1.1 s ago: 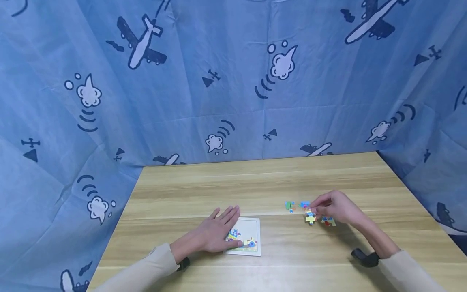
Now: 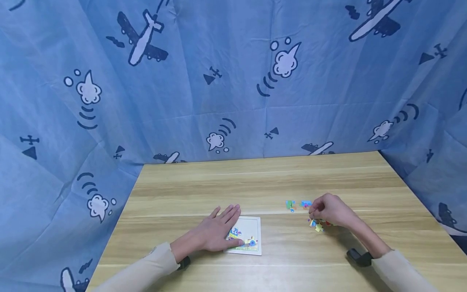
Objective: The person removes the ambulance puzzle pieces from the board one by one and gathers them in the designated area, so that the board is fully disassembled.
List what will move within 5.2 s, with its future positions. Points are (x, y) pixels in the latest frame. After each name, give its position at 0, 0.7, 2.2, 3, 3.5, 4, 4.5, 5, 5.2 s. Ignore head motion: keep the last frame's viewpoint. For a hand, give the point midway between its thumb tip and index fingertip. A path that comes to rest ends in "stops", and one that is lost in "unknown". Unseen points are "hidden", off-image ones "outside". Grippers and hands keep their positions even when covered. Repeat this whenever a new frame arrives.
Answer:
puzzle piece with blue windows: (236, 231) (236, 231) (236, 231) (234, 232) (234, 232) (239, 225) (264, 215) (289, 214) (294, 217)
right hand: (319, 217) (318, 217) (244, 230) (245, 233) (245, 230) (251, 222) (273, 212) (299, 211) (305, 214)

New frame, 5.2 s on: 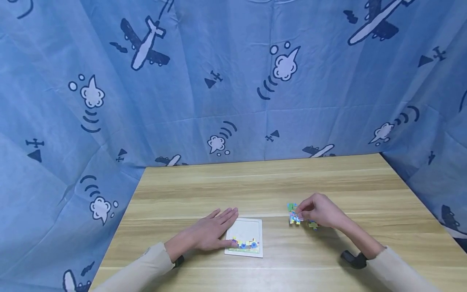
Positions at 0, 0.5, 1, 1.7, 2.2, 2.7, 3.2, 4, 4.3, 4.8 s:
right hand: (306, 216) (308, 218) (307, 219) (307, 220) (301, 216) (269, 229) (261, 249) (262, 245) stops

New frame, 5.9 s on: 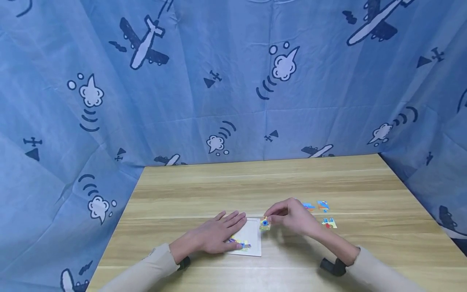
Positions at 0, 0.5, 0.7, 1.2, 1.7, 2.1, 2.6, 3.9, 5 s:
yellow corner puzzle piece with blue wheel: (265, 224) (289, 218) (303, 217) (328, 231) (337, 239) (341, 240) (338, 239) hidden (336, 239)
right hand: (275, 218) (298, 211) (311, 211) (335, 225) (345, 232) (347, 232) (345, 233) (279, 225) (254, 245)

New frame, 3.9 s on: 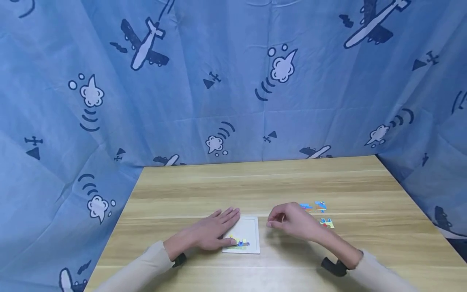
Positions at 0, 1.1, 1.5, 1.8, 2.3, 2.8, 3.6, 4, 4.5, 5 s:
yellow edge puzzle piece with blue wheel and dark tab: (242, 243) (240, 243) (240, 243) (240, 244) (240, 244) (243, 238) (283, 219) (301, 228) (313, 238) (312, 239)
right hand: (276, 225) (252, 244) (252, 244) (253, 244) (253, 242) (255, 234) (294, 217) (313, 225) (325, 235) (323, 235)

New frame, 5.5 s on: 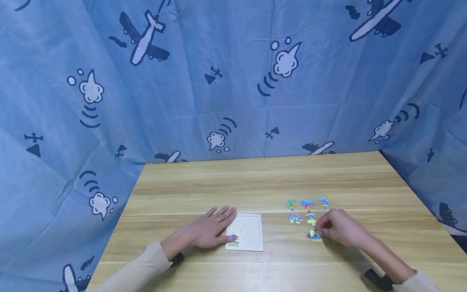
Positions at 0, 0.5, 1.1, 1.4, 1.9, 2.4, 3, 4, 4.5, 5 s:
yellow corner puzzle piece with purple patch: (235, 239) (235, 239) (235, 239) (235, 239) (235, 239) (235, 239) (234, 238) (233, 239) (234, 241) (241, 231)
right hand: (326, 232) (325, 233) (307, 218) (289, 212) (257, 222) (240, 240) (242, 240) (244, 239) (242, 237) (250, 224)

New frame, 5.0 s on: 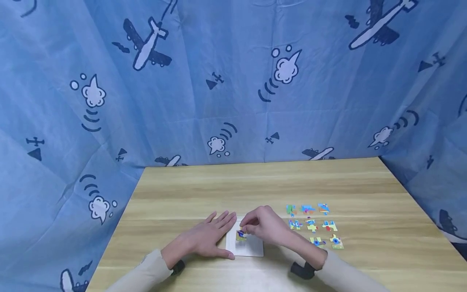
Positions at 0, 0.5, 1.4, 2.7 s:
yellow corner puzzle piece with purple patch: (241, 236) (273, 221) (296, 237) (298, 242)
right hand: (250, 229) (281, 217) (306, 232) (305, 237)

